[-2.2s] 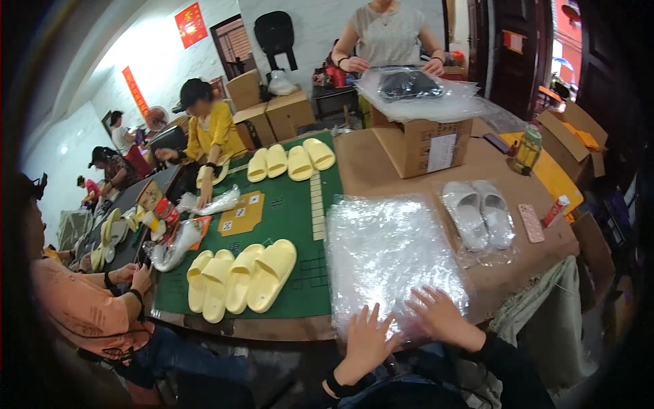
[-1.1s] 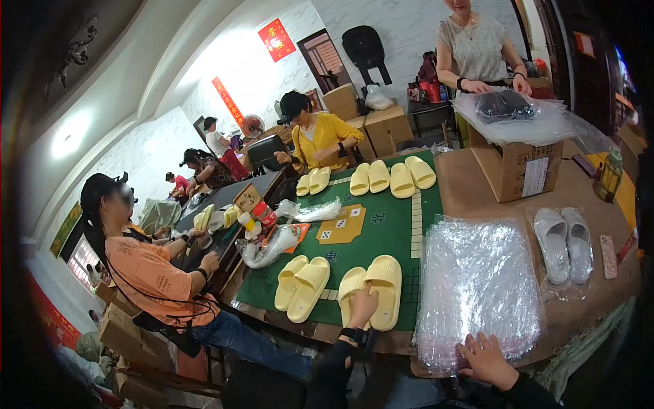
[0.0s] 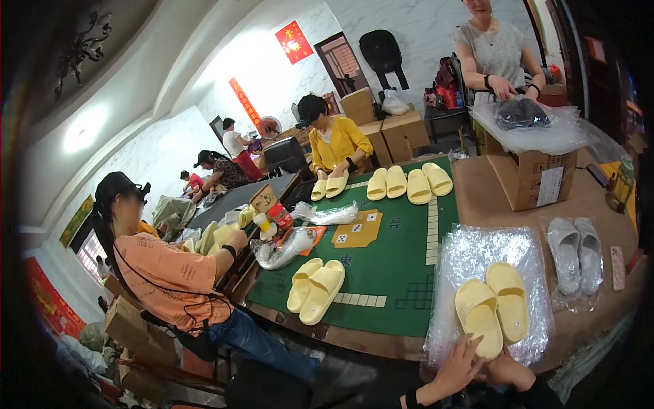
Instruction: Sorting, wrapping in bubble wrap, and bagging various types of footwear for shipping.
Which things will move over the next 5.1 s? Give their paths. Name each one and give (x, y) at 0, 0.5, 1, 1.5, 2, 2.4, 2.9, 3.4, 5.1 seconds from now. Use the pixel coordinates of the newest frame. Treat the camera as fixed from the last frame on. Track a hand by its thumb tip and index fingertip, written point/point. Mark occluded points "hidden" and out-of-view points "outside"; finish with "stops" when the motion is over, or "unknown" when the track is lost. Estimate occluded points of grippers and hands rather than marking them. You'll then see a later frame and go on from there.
pair of yellow slippers: (493, 309) (493, 308) (491, 308) (492, 308) (492, 310) (488, 364) (487, 365) (473, 385) (542, 333)
left hand: (481, 356)/(479, 333) (479, 358)/(470, 341) (474, 367)/(472, 346) (472, 380)/(474, 362) (471, 378)/(474, 361) unknown
right hand: (471, 380)/(469, 357) (475, 380)/(473, 355) (494, 331)/(496, 318) (482, 323)/(489, 310) (493, 323)/(498, 314) (500, 378)/(491, 371) (498, 384)/(486, 368) (481, 406)/(474, 399) (531, 353)/(536, 349)

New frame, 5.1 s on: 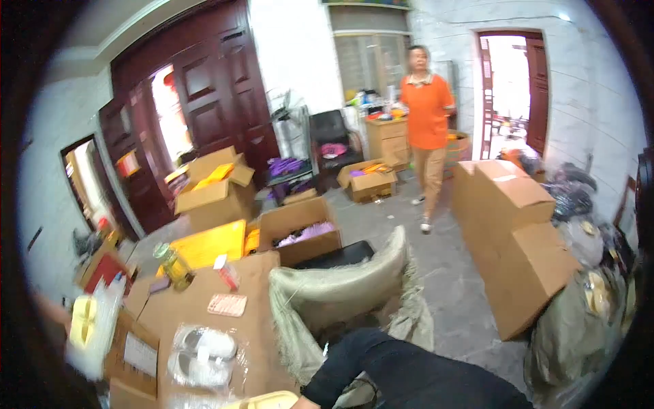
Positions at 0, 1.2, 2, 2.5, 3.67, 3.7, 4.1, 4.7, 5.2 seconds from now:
pair of yellow slippers: (264, 402) outside outside outside (166, 355) stops
clear plastic bag: hidden outside outside outside (172, 356) stops
right hand: outside/(279, 407) outside (244, 402)/(234, 401) outside outside outside outside outside outside

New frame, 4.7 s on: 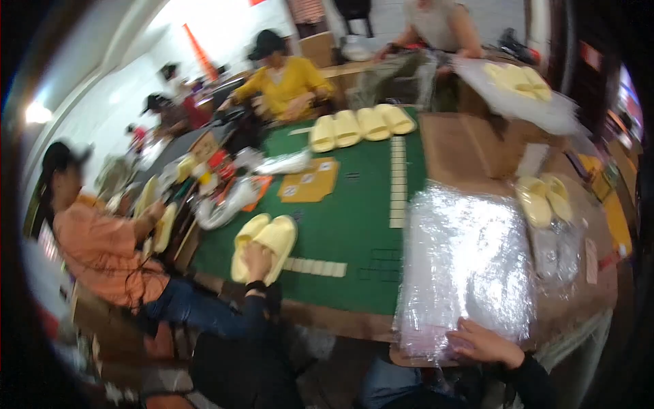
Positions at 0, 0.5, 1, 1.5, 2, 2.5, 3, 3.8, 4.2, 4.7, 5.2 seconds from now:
pair of yellow slippers: (264, 246) (317, 257) (433, 271) (473, 282) (465, 273) (478, 266) (491, 390) (488, 275) (491, 278) (493, 261) (593, 182)
pair of yellow slippers: hidden hidden hidden hidden hidden hidden (299, 277) (299, 277) (299, 277) (299, 277) (295, 261)
clear plastic bag: hidden hidden hidden hidden hidden hidden (475, 278) (490, 291) (484, 286) (496, 269) (598, 188)
left hand: (268, 251)/(260, 247) (269, 249)/(270, 245) (413, 278)/(418, 268) (462, 315)/(457, 313) (441, 332)/(446, 314) (448, 330)/(452, 322) (439, 324)/(437, 322) (483, 353)/(495, 344) (482, 332)/(490, 321) (408, 279)/(402, 262) (299, 255)/(276, 250)
right hand: (455, 351)/(450, 334) (431, 350)/(429, 332) (433, 353)/(433, 332) (473, 362)/(464, 344) (461, 292)/(461, 268) (471, 276)/(479, 272) (507, 401)/(491, 392) (482, 283)/(485, 274) (493, 365)/(512, 321) (561, 261)/(557, 256) unknown

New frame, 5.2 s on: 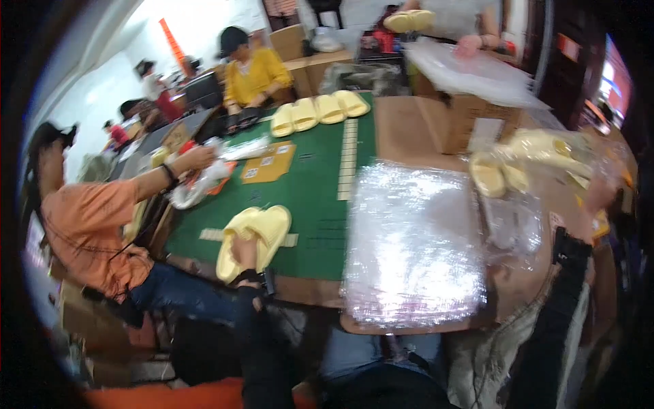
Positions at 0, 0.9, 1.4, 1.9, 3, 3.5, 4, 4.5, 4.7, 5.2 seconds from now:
pair of yellow slippers: (552, 153) (535, 192) stops
pair of yellow slippers: (253, 240) (423, 253) (439, 262) (443, 327) (460, 298) (438, 313) (437, 326) (436, 309) (445, 297) (441, 321)
clear plastic bag: (557, 158) (538, 202) stops
clear plastic bag: hidden hidden (416, 234) (417, 236) (412, 231) (406, 223) (415, 230) stops
left hand: (256, 234)/(235, 231) (403, 248)/(397, 259) (398, 306)/(395, 291) (389, 302)/(395, 293) (407, 285)/(407, 270) (397, 278)/(402, 260) (400, 287)/(398, 268) (398, 285)/(405, 263) (395, 276)/(398, 260) (393, 265)/(397, 256)
right hand: (607, 170)/(612, 160) (501, 250)/(519, 229) (426, 275)/(433, 259) (467, 348)/(450, 334) (466, 320)/(469, 314) (463, 319)/(453, 312) (466, 337)/(453, 322) (458, 323)/(458, 318) (458, 317)/(461, 309) (467, 332)/(461, 327)

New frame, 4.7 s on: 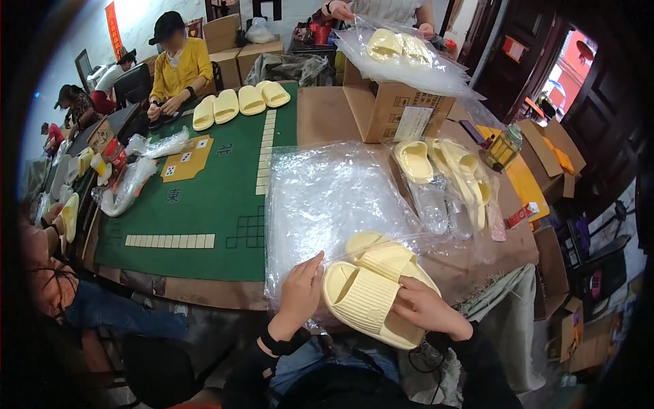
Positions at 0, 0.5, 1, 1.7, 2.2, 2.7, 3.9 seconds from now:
pair of yellow slippers: (378, 289) (377, 314) (370, 253) (355, 231) (360, 237) (365, 240) (446, 148)
clear plastic bag: (340, 220) (343, 220) (349, 235) (350, 234) (352, 238) (356, 237) (445, 150)
left hand: (321, 271)/(322, 254) (318, 260)/(320, 249) (360, 294)/(381, 275) (341, 307)/(355, 288) (354, 310)/(368, 295) (356, 317)/(369, 302) (332, 309)/(333, 293)
right hand: (395, 308)/(398, 300) (408, 323)/(401, 318) (372, 270)/(373, 262) (384, 350)/(374, 321) (366, 313)/(378, 259) (387, 294)/(383, 271) (458, 174)/(461, 157)

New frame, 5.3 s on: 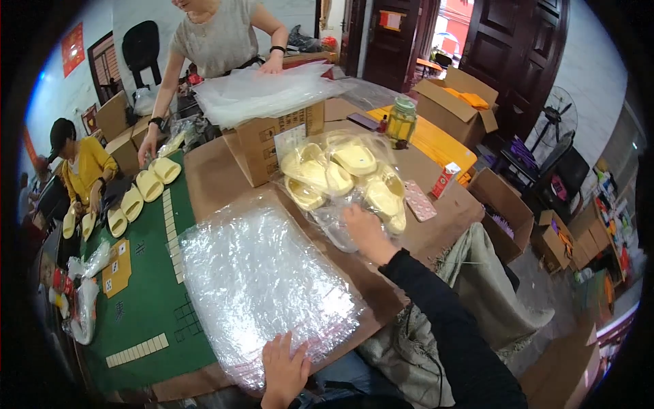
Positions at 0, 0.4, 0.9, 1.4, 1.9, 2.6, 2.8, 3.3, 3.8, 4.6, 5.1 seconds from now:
pair of yellow slippers: (309, 192) (293, 210) (328, 143) (436, 321) (458, 350) (428, 335) (421, 329) hidden hidden hidden hidden
pair of yellow slippers: (385, 197) (372, 204) (359, 112) (452, 276) (468, 328) (436, 307) (433, 302) hidden hidden hidden hidden
pair of yellow slippers: (329, 164) (311, 175) (344, 99) (483, 254) (499, 312) (455, 290) (448, 290) hidden hidden hidden hidden
bagged pair of grey slippers: (342, 227) (333, 251) (371, 202) (464, 368) (485, 385) (444, 359) (432, 353) hidden hidden hidden hidden
clear plastic bag: (313, 198) (297, 215) (342, 148) (441, 323) (464, 351) (433, 336) (423, 332) hidden hidden hidden hidden
clear plastic bag: (387, 202) (369, 212) (379, 130) (469, 279) (484, 328) (450, 310) (443, 304) hidden hidden hidden hidden
clear plastic bag: (332, 164) (318, 169) (363, 97) (508, 239) (516, 294) (466, 288) (456, 287) hidden hidden hidden hidden
left hand: (307, 360)/(304, 346) (310, 365)/(307, 349) (309, 354)/(300, 333) (417, 373)/(432, 358) (389, 370)/(385, 371) (387, 366)/(392, 364) (390, 369)/(395, 366) (347, 360)/(348, 339) (273, 336)/(260, 318) (258, 344)/(238, 325) (260, 343)/(240, 321)
right hand: (348, 226)/(346, 211) (333, 225)/(328, 216) (437, 131)/(438, 122) (545, 308)/(550, 305) (527, 343)/(528, 337) (466, 330)/(458, 317) (445, 324)/(437, 313) (447, 316)/(439, 294) (381, 375)/(357, 366) (318, 267)/(313, 238) (323, 267)/(314, 236)

